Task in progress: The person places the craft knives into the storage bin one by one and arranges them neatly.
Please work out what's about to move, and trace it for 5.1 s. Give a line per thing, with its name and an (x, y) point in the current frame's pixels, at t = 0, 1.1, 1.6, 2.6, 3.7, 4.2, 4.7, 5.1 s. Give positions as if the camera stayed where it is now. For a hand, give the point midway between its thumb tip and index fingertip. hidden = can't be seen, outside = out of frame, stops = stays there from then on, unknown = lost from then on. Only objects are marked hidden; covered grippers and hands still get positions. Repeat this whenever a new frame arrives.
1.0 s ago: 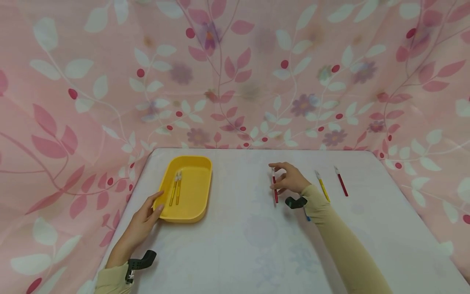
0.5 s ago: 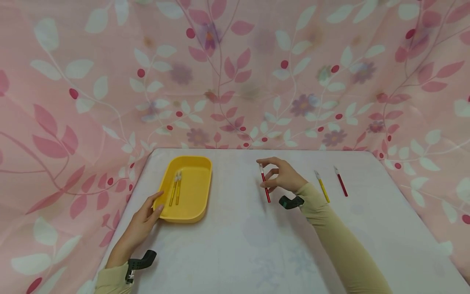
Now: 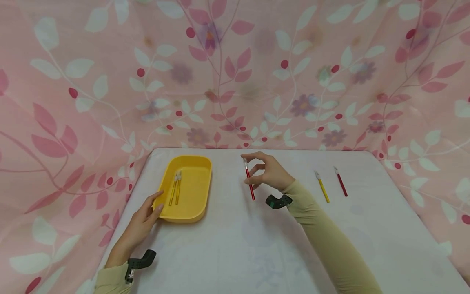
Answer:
red craft knife: (250, 180) (222, 167) (211, 168) (188, 176) (182, 185) stops
right hand: (241, 170) (215, 155) (205, 157) (182, 167) (177, 176) stops

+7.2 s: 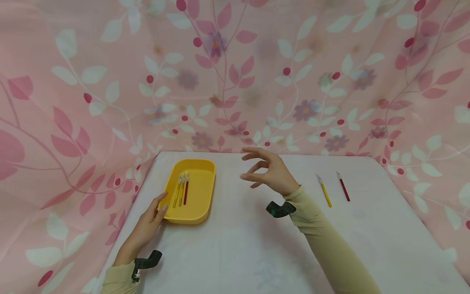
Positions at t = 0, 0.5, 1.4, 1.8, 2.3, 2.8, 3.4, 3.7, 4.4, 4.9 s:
right hand: (240, 163) (276, 166) (306, 183) (305, 190) (303, 195) (300, 196) stops

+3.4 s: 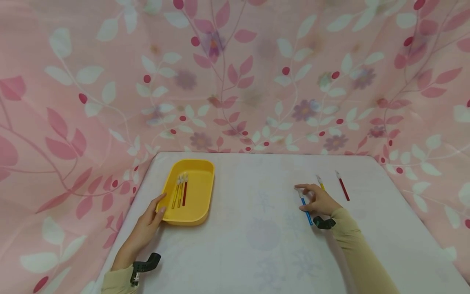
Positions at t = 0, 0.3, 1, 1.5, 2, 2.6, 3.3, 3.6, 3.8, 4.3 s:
blue craft knife: (305, 207) (306, 207) (305, 207) (307, 207) (305, 207) (296, 201) (279, 192) (268, 188) (262, 186) (249, 182)
right hand: (297, 198) (297, 199) (298, 200) (300, 200) (299, 198) (291, 190) (275, 181) (263, 176) (257, 174) (244, 170)

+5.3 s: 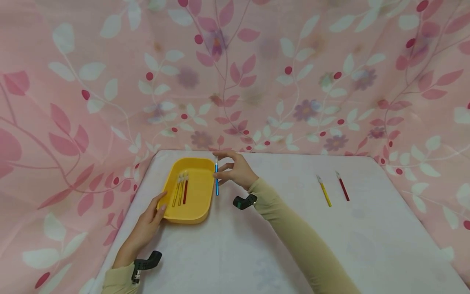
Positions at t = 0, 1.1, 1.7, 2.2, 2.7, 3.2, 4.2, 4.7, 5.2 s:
blue craft knife: (217, 177) (192, 177) (183, 181) (182, 188) stops
right hand: (210, 165) (187, 167) (179, 173) (179, 176) (180, 178) (179, 179) (177, 170) (186, 161) (211, 157)

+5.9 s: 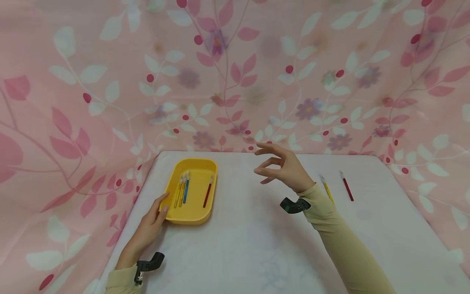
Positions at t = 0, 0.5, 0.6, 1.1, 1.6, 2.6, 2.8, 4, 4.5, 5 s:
right hand: (255, 158) (287, 160) (294, 161) (318, 170) (327, 175) (326, 183) (324, 182) (323, 185) stops

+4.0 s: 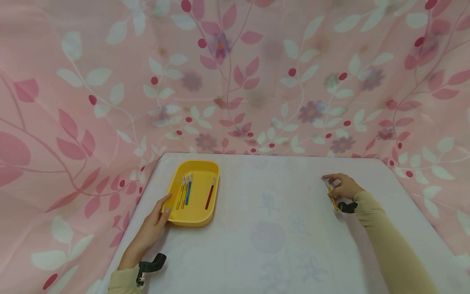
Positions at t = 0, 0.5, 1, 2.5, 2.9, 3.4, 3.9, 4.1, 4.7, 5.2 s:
yellow craft knife: (331, 194) (331, 194) (328, 195) (293, 184) (272, 182) (244, 182) (225, 182) (220, 181) (205, 179) (194, 180)
right hand: (325, 188) (326, 188) (323, 186) (286, 174) (267, 172) (241, 172) (223, 170) (218, 170) (203, 167) (192, 169)

